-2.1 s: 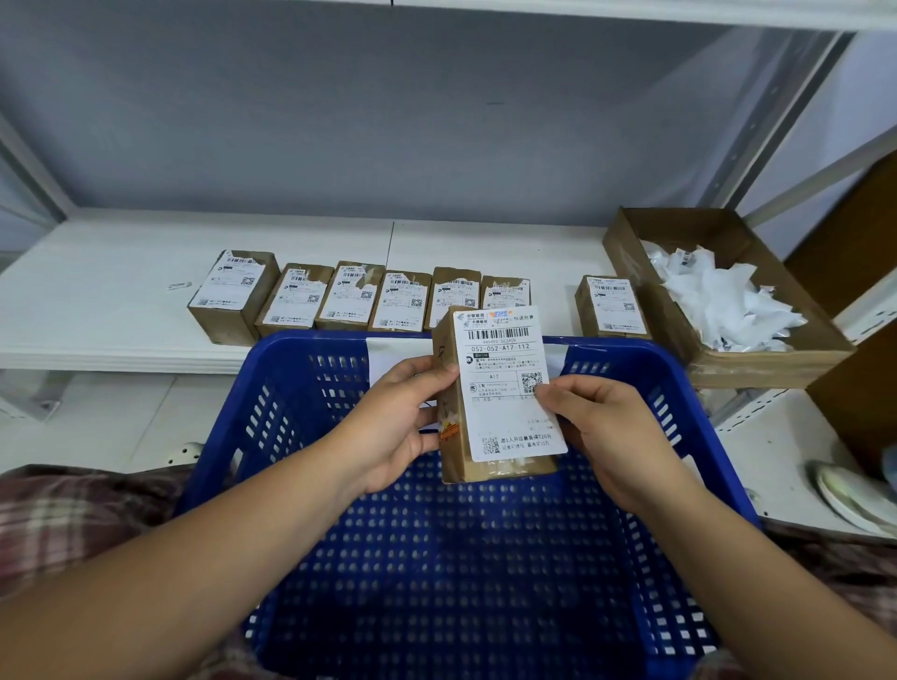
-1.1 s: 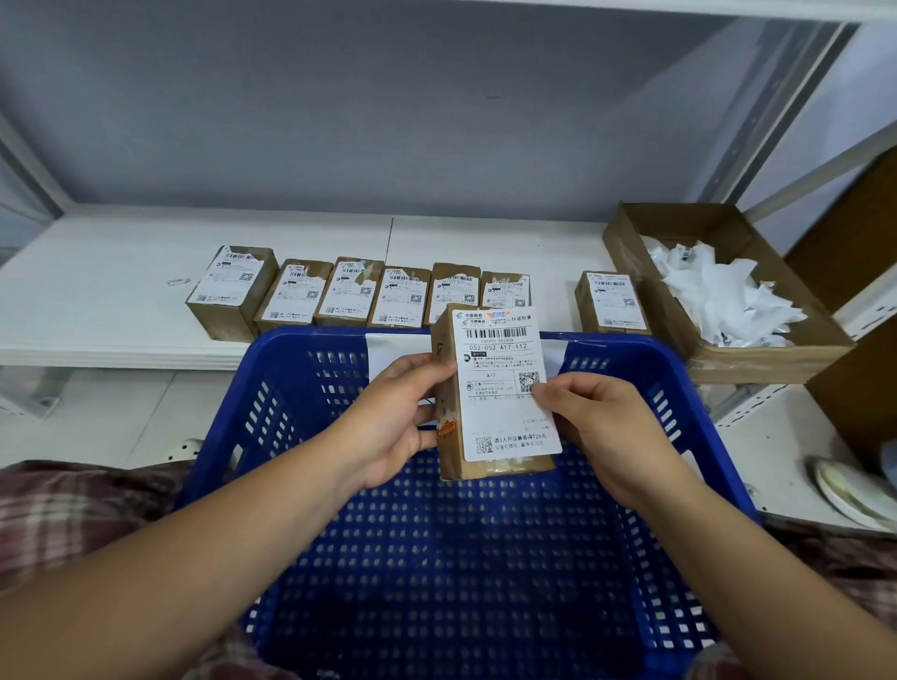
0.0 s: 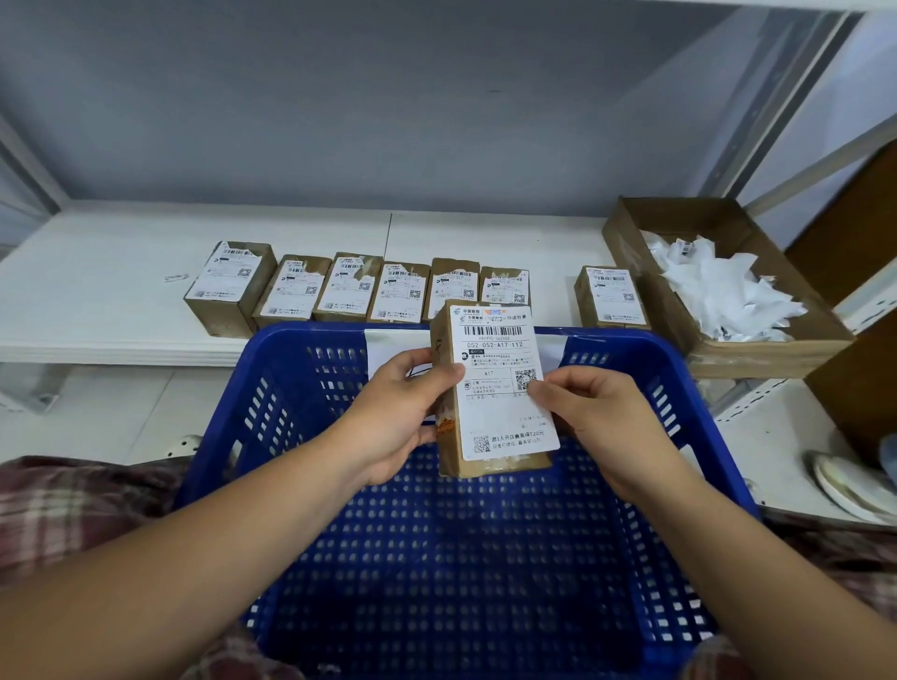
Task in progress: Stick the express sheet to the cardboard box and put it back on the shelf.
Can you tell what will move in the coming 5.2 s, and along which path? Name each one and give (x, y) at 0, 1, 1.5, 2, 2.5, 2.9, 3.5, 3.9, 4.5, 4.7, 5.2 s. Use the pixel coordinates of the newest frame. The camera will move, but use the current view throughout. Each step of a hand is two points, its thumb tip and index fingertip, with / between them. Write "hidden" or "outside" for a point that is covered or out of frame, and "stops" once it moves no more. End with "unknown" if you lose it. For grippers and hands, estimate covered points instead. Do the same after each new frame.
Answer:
small cardboard box: (488, 390) (487, 394) (487, 399) (488, 394) (499, 378) (526, 415) (493, 467) (493, 474) (510, 419) (502, 396) (485, 371)
white express sheet: (502, 381) (503, 386) (502, 391) (494, 383) (498, 367) (524, 409) (492, 463) (492, 469) (509, 413) (501, 391) (484, 362)
left hand: (462, 364)/(458, 354) (465, 367)/(463, 358) (469, 373)/(461, 358) (458, 367)/(464, 364) (453, 355)/(474, 354) (480, 386)/(498, 377) (509, 397)/(482, 370) (451, 362)/(477, 380) (523, 418)/(509, 379) (491, 378)/(493, 361) (501, 386)/(482, 346)
right hand: (529, 385)/(519, 395) (518, 389)/(538, 333) (512, 401)/(529, 343) (517, 393)/(523, 342) (530, 384)/(513, 363) (524, 371)/(558, 297) (507, 372)/(502, 371) (514, 370)/(499, 381) (541, 358)/(540, 329) (526, 364)/(535, 323) (506, 389)/(510, 344)

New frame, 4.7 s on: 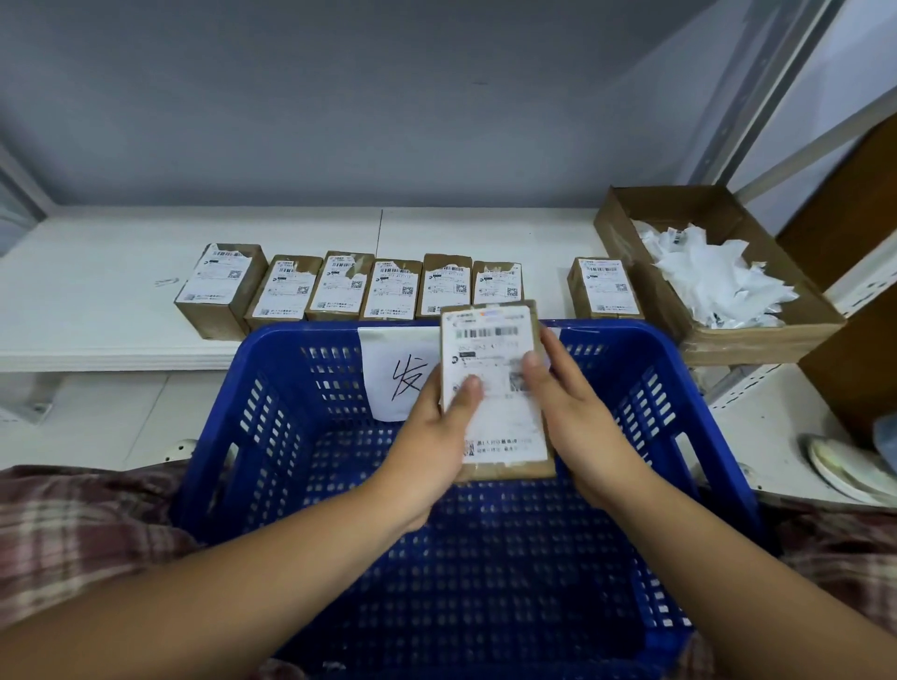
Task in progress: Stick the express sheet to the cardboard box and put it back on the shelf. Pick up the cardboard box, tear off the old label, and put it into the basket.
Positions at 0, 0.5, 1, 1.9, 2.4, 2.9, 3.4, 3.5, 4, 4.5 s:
small cardboard box: (495, 390) (477, 366) (483, 355) (513, 320) (557, 264) (555, 275) (555, 286) stops
white express sheet: (493, 386) (475, 357) (482, 346) (521, 315) (564, 259) (555, 269) (557, 282) stops
small cardboard box: (498, 285) (498, 285) (498, 285) (498, 285) (498, 285) (498, 285) (498, 285) (498, 285) (498, 221) (491, 209)
torn white shipping label: (498, 286) (498, 286) (498, 286) (498, 286) (498, 286) (498, 286) (498, 286) (498, 286) (496, 283) (481, 269)
left hand: (483, 373)/(485, 355) (493, 380)/(474, 341) (452, 365)/(454, 335) (491, 348)/(483, 328) (499, 305)/(505, 298) (493, 316)/(496, 307) (493, 317)/(494, 303) (490, 316)/(491, 299) (478, 308)/(473, 306) (471, 314)/(473, 323)
right hand: (518, 357)/(526, 316) (498, 383)/(501, 338) (527, 361)/(517, 327) (484, 386)/(524, 314) (532, 299)/(564, 257) (529, 302)/(554, 271) (537, 311)/(566, 295) (539, 309)/(563, 293) (509, 301)/(519, 282) (494, 278)/(504, 260)

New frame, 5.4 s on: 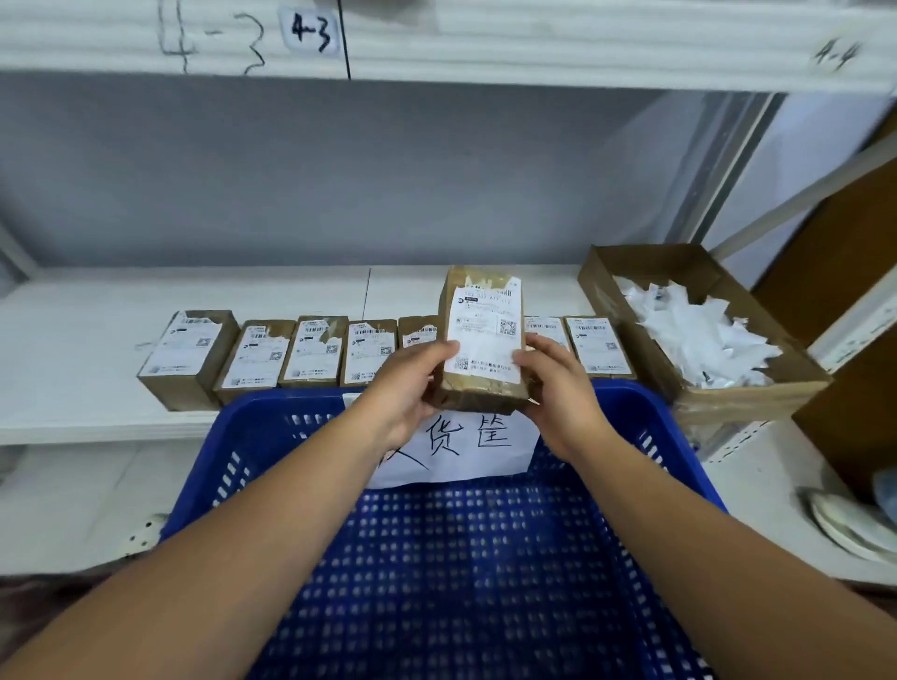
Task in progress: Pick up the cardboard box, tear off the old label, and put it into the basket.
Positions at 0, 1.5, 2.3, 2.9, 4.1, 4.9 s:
small cardboard box: (482, 339) (513, 577) (502, 565) (500, 563) (446, 527) (463, 573)
torn white shipping label: (485, 332) (520, 593) (503, 582) (496, 592) (449, 556) (466, 592)
left hand: (456, 347)/(469, 349) (472, 464)/(479, 454) (456, 450)/(466, 453) (447, 443)/(461, 454) (422, 413)/(436, 428) (452, 442)/(460, 462)
right hand: (512, 356)/(512, 335) (478, 498)/(475, 499) (501, 493)/(488, 498) (497, 500)/(487, 502) (477, 522)/(462, 504) (500, 482)/(497, 450)

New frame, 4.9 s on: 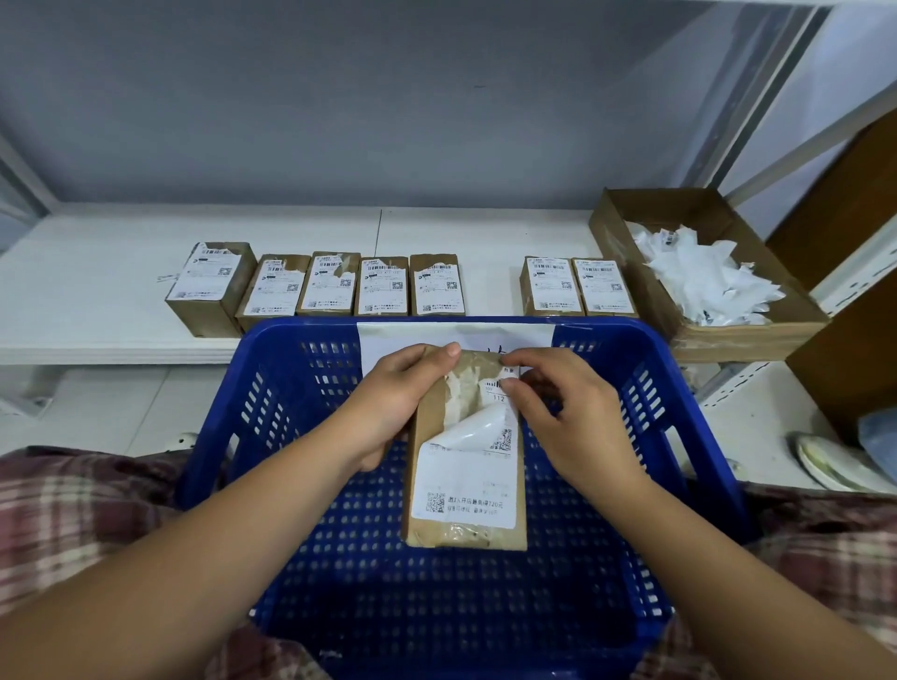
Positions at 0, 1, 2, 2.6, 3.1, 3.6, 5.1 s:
small cardboard box: (467, 450) (477, 461) (472, 449) (464, 426) (456, 439) (469, 446) (454, 402)
torn white shipping label: (469, 460) (484, 469) (478, 458) (466, 433) (462, 457) (472, 462) (486, 403)
left hand: (460, 345)/(466, 368) (478, 352)/(478, 374) (460, 341)/(464, 369) (437, 326)/(450, 343) (448, 335)/(442, 367) (469, 343)/(472, 366) (453, 346)/(421, 332)
right hand: (502, 382)/(500, 355) (525, 373)/(521, 380) (524, 370)/(514, 374) (503, 386)/(502, 341) (474, 426)/(456, 392) (480, 408)/(464, 403) (476, 411)/(477, 442)

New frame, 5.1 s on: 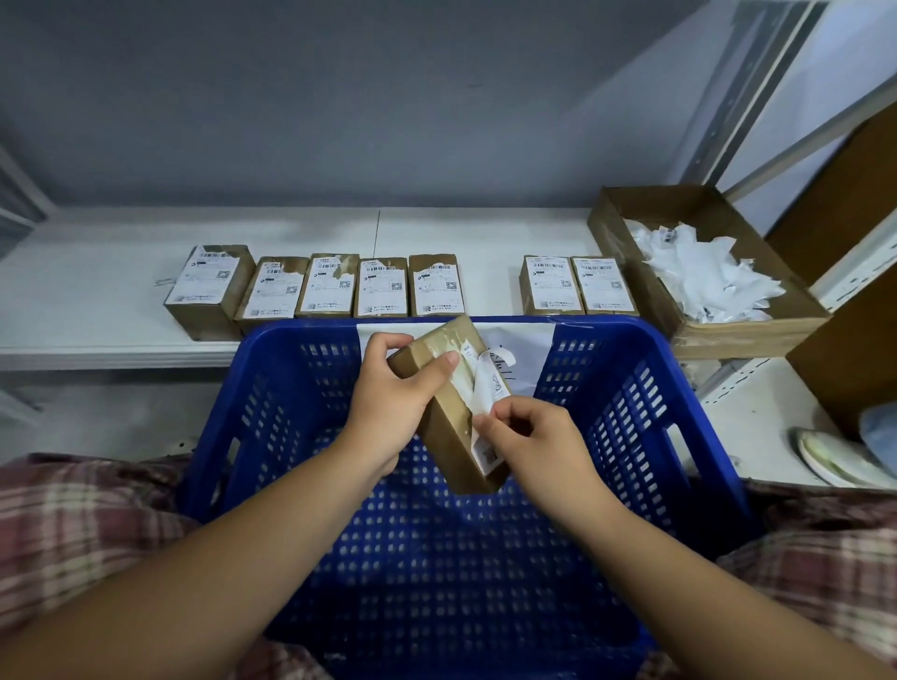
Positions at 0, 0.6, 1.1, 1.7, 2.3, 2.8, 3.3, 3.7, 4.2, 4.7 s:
small cardboard box: (455, 404) (459, 396) (453, 397) (445, 388) (459, 403) (463, 388) (465, 388) (473, 389) (497, 416) (502, 443)
torn white shipping label: (488, 404) (488, 394) (482, 385) (473, 369) (487, 380) (483, 369) (484, 370) (490, 364) (513, 383) (508, 402)
left hand: (454, 347)/(421, 334) (448, 335)/(420, 335) (440, 335)/(414, 336) (432, 328)/(408, 328) (481, 386)/(444, 368) (469, 371)/(442, 353) (468, 371)/(445, 355) (480, 369)/(461, 356) (521, 422)/(511, 389) (500, 418)/(505, 423)
right hand: (478, 412)/(479, 443) (490, 393)/(491, 413) (494, 385)/(495, 409) (476, 416)/(489, 426) (473, 420)/(493, 435) (482, 404)/(497, 428) (487, 398)/(500, 424) (487, 393)/(493, 414) (502, 378)/(510, 405) (500, 387)/(509, 419)

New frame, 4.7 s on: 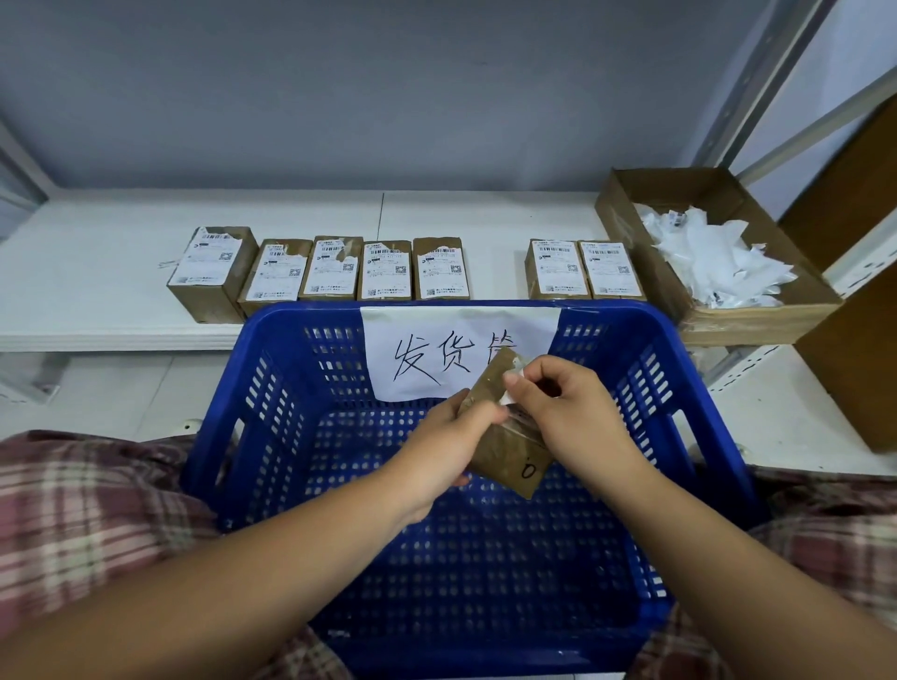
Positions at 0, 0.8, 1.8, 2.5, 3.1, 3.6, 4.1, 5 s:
small cardboard box: (506, 425) (510, 418) (506, 416) (510, 420) (514, 425) (504, 416) (498, 405) (503, 410)
torn white shipping label: (513, 384) (523, 392) (525, 402) (525, 408) (533, 406) (524, 392) (515, 384) (528, 392)
left hand: (504, 400)/(510, 405) (497, 396)/(511, 406) (514, 387)/(514, 388) (498, 397)/(511, 400) (499, 400)/(521, 398) (491, 389)/(505, 385) (477, 387)/(498, 375) (491, 391)/(510, 381)
right hand: (504, 369)/(513, 401) (511, 365)/(527, 395) (507, 373)/(515, 397) (504, 385)/(522, 412) (518, 377)/(528, 406) (516, 370)/(516, 345) (477, 407)/(498, 390) (516, 392)/(537, 384)

